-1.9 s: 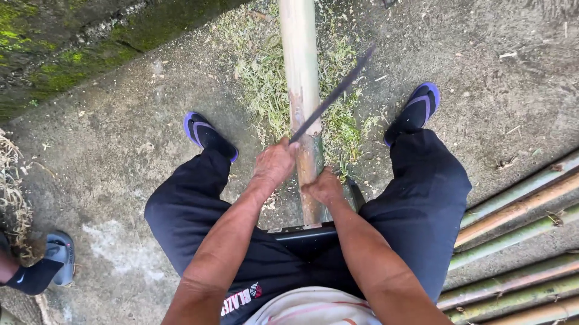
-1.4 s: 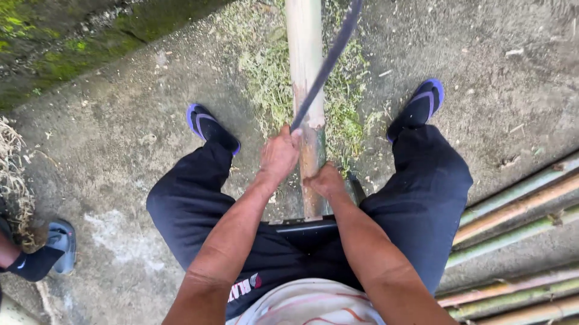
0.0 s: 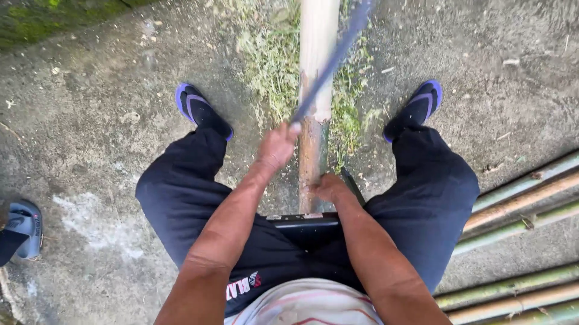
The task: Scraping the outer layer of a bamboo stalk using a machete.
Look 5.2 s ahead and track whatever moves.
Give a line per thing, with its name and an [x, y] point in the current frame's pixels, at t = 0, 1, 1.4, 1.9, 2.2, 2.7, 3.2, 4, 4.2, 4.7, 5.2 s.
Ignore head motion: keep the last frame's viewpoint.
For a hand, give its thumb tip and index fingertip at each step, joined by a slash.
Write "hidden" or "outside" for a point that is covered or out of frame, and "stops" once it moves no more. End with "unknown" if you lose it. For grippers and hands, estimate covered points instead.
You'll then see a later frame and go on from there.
machete with wooden handle: [318, 85] [318, 92] [320, 88] [322, 92] [308, 78] [317, 109] [320, 105] [316, 88] [318, 129] [316, 91] [315, 121]
left hand: [297, 126]/[294, 136] [301, 130]/[295, 137] [303, 130]/[296, 139] [304, 128]/[294, 128] [298, 123]/[289, 120] [300, 132]/[292, 135] [302, 136]/[294, 133] [299, 127]/[291, 127] [300, 144]/[295, 142] [296, 138]/[287, 132] [294, 140]/[286, 135]

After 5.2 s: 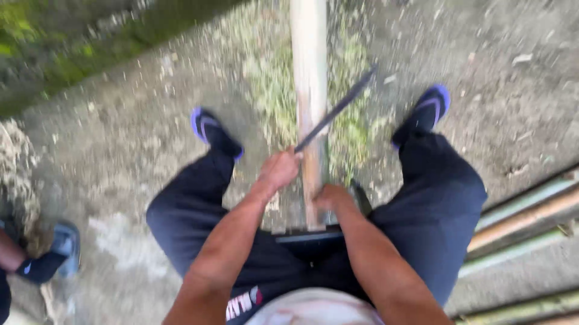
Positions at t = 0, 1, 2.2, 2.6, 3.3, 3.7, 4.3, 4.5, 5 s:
machete with wooden handle: [320, 126] [320, 129] [318, 96] [317, 138] [318, 136] [321, 119] [323, 109] [323, 109] [319, 91]
left hand: [300, 146]/[293, 141] [301, 145]/[293, 143] [307, 135]/[297, 136] [305, 161]/[300, 160] [303, 154]/[299, 152] [308, 144]/[304, 141] [311, 141]/[305, 140] [314, 143]/[306, 143] [313, 135]/[305, 136]

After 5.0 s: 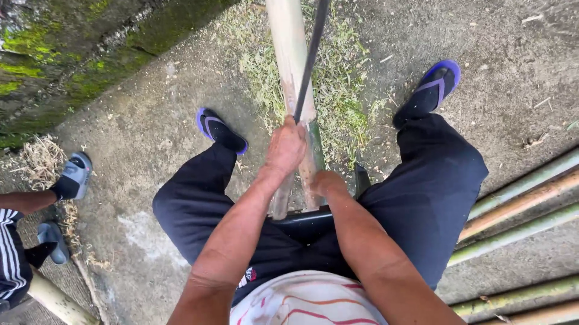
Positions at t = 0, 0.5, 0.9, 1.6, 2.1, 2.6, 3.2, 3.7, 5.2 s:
machete with wooden handle: [304, 87] [308, 126] [306, 129] [310, 139] [313, 127] [307, 102] [305, 101] [302, 135] [307, 143]
left hand: [301, 131]/[294, 132] [297, 143]/[293, 143] [295, 148]/[293, 149] [296, 156]/[294, 156] [305, 152]/[302, 155] [299, 139]/[295, 140] [300, 141]/[295, 143] [299, 146]/[296, 147] [307, 157]/[290, 158]
right hand: [312, 189]/[320, 185] [308, 190]/[320, 186] [309, 191]/[320, 185] [311, 193]/[318, 188] [309, 192]/[318, 187] [310, 190]/[318, 186] [310, 192]/[318, 188] [308, 191]/[318, 187] [422, 121]/[433, 108]

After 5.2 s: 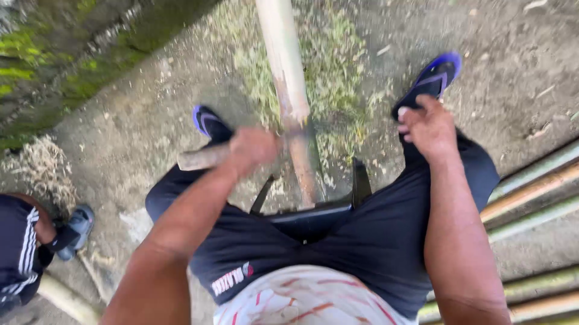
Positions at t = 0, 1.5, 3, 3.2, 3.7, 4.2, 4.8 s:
machete with wooden handle: [288, 135] [285, 96] [301, 123] [302, 152] [297, 116] [305, 107] [304, 107]
left hand: [287, 150]/[272, 151] [282, 123]/[271, 129] [290, 142]/[278, 146] [297, 157]/[287, 158] [289, 134]/[282, 133] [290, 129]/[291, 131] [295, 126]/[290, 130]
right hand: [403, 111]/[416, 97] [418, 96]/[433, 78] [411, 77]/[440, 59] [412, 79]/[443, 60] [412, 85]/[439, 66] [397, 90]/[423, 69] [401, 82]/[418, 64]

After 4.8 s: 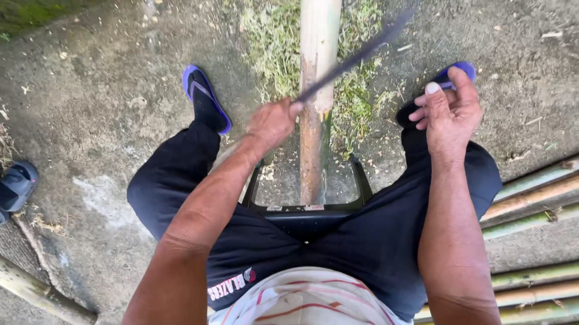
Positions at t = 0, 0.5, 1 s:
machete with wooden handle: [312, 91] [313, 141] [139, 96]
left hand: [300, 110]/[290, 114] [303, 144]/[295, 145] [172, 108]/[182, 115]
right hand: [433, 88]/[450, 71] [443, 81]/[458, 63] [422, 117]/[426, 101]

